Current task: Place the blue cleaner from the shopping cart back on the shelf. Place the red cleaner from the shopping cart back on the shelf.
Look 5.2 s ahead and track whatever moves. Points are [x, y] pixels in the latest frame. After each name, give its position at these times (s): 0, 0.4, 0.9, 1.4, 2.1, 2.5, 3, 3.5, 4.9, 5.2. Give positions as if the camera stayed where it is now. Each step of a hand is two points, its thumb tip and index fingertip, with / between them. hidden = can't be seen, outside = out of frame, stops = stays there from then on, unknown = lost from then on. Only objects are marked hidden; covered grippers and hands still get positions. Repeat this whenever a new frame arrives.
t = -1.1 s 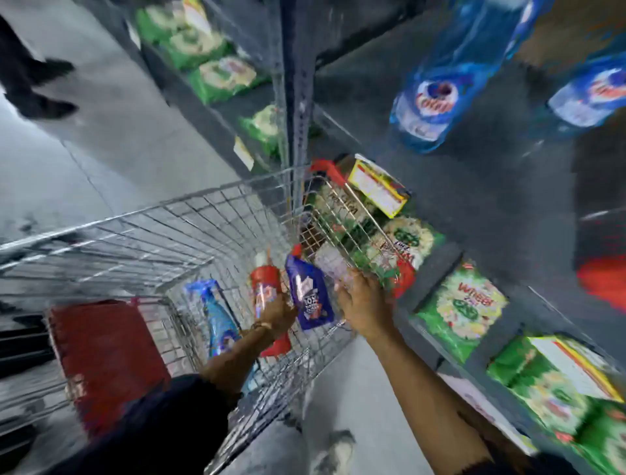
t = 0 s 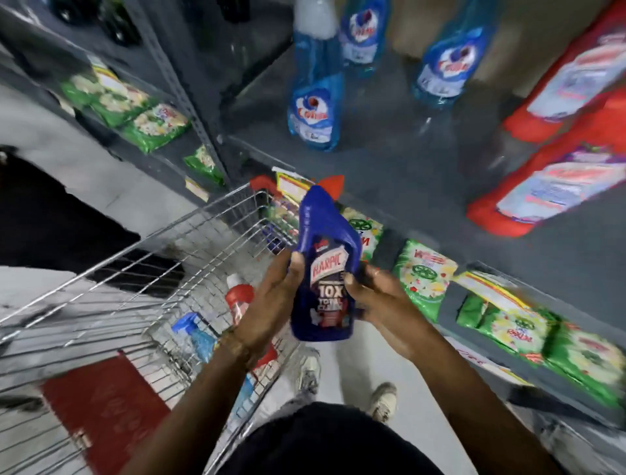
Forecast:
dark blue Harpic toilet cleaner bottle: [326, 269] [625, 314] outside outside hidden hidden hidden hidden outside outside
red Harpic bathroom cleaner bottle: [244, 307] [244, 307] [244, 307] [244, 307] [244, 307] [247, 318] [252, 312] [339, 303] outside outside
left hand: [305, 254]/[321, 260] [513, 332]/[524, 309] outside [601, 373]/[621, 325] [315, 306]/[306, 290] [256, 330]/[243, 335] [265, 317]/[251, 314] [312, 294]/[334, 291] outside [574, 285]/[578, 261]
right hand: [343, 279]/[334, 269] outside outside outside [363, 312]/[356, 303] [280, 305]/[286, 301] [276, 302]/[281, 297] [357, 321]/[344, 300] outside outside

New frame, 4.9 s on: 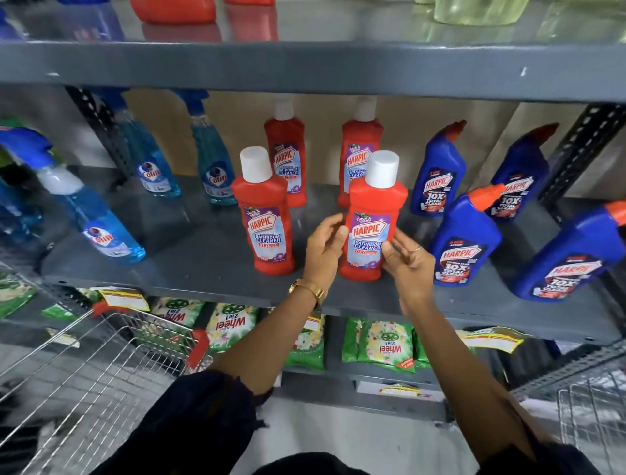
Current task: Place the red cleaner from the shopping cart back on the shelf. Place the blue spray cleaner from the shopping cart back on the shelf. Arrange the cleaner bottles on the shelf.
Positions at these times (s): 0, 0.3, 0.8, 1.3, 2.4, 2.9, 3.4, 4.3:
blue Colin spray bottle: outside outside outside outside [176, 331] [182, 221] [186, 208] [180, 212]
left hand: [346, 231]/[345, 221] [282, 290]/[283, 274] outside outside [150, 349]/[170, 346] [168, 238]/[176, 226] [169, 230]/[175, 215] [317, 313]/[309, 285]
right hand: [383, 248]/[390, 230] [338, 301]/[332, 291] [65, 473]/[74, 471] [92, 469]/[94, 465] [198, 329]/[189, 327] [199, 238]/[195, 228] [202, 233]/[207, 221] [329, 261]/[369, 248]

